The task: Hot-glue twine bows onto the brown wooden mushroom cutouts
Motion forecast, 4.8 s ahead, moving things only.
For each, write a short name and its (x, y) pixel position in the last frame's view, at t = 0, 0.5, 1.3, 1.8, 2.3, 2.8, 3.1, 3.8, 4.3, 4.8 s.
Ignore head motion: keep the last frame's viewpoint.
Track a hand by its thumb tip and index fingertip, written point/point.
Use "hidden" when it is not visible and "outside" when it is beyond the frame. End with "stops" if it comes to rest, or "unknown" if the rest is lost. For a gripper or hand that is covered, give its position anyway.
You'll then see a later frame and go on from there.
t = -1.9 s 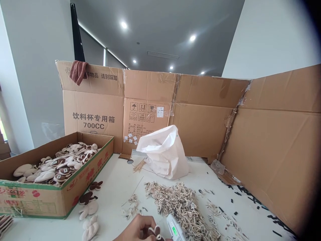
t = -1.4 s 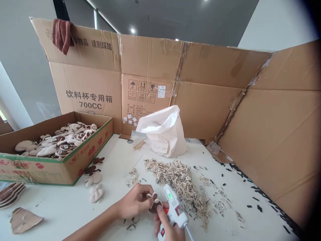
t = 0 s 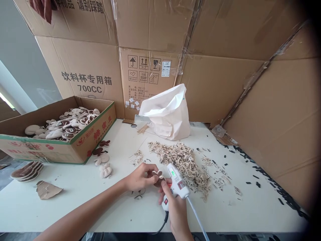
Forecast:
white hot glue gun: (176, 183) (176, 184) (173, 187) (172, 186) stops
brown cutout with cream trim: (158, 178) (154, 164) (154, 162) (154, 162) (154, 162) (154, 162) stops
left hand: (159, 178)/(158, 180) (153, 162)/(152, 165) (153, 160)/(152, 163) (153, 160)/(151, 163) (153, 160)/(152, 163) (152, 160)/(151, 163) stops
right hand: (164, 179)/(163, 181) (168, 179)/(165, 185) (164, 183)/(159, 196) (163, 182)/(160, 192) (163, 183)/(161, 195) (162, 185)/(162, 196) (161, 186)/(162, 197) (162, 187)/(162, 197) (162, 188)/(162, 197) (160, 186)/(160, 199)

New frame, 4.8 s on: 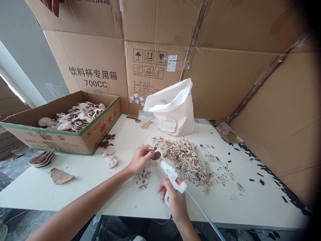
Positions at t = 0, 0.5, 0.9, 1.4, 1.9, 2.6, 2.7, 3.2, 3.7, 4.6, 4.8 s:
white hot glue gun: (173, 179) (178, 177) (181, 176) (180, 177) (179, 176) (179, 176) (180, 177) (181, 176) (184, 177) stops
brown cutout with cream trim: (155, 154) (156, 156) (160, 173) (161, 175) (160, 178) (162, 177) (162, 177) (164, 175) (168, 175) stops
left hand: (155, 151)/(154, 154) (155, 152)/(152, 157) (161, 169)/(157, 170) (163, 171)/(158, 174) (163, 176)/(159, 178) (165, 172)/(164, 175) (165, 171)/(165, 174) (162, 173)/(161, 176) (157, 171)/(156, 174) (159, 167)/(158, 167) (159, 161)/(158, 161)
right hand: (164, 178)/(163, 189) (170, 172)/(166, 178) (172, 171)/(168, 176) (167, 172)/(167, 177) (166, 172)/(167, 175) (167, 171)/(168, 175) (167, 171)/(168, 175) (170, 171)/(170, 175) (170, 170)/(172, 174) stops

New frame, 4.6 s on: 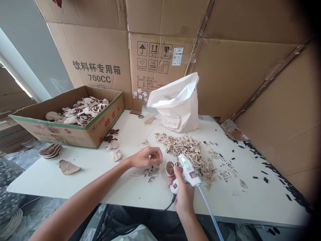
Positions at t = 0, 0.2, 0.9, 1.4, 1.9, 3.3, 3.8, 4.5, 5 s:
left hand: (162, 162)/(162, 161) (163, 155)/(161, 155) (165, 167)/(166, 165) (166, 168)/(162, 165) (165, 165)/(165, 163) (166, 167)/(166, 164) (167, 170)/(168, 168) stops

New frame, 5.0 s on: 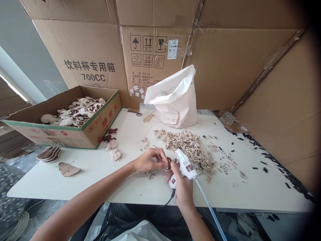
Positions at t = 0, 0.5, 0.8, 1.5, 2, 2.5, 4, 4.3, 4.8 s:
left hand: (168, 166)/(167, 164) (168, 163)/(167, 156) (169, 164)/(166, 166) (170, 165)/(166, 167) (170, 164)/(166, 166) (167, 158)/(164, 163) (169, 159)/(162, 167) stops

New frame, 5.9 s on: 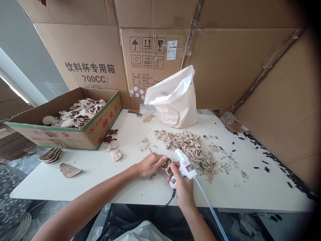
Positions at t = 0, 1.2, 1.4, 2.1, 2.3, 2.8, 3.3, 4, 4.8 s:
left hand: (167, 157)/(166, 170) (170, 161)/(164, 167) stops

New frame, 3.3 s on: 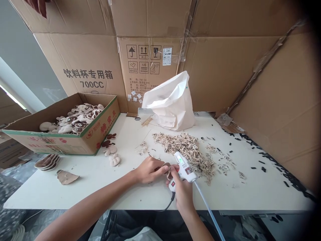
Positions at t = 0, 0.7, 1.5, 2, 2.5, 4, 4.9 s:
brown cutout with cream trim: (167, 169) (167, 169) (166, 170) (166, 170) (168, 170) (169, 170) (124, 114)
left hand: (169, 167)/(165, 175) (168, 166)/(162, 175) (167, 165)/(162, 172) (167, 165)/(162, 172) (167, 166)/(163, 172) (168, 166)/(164, 171) (128, 118)/(127, 121)

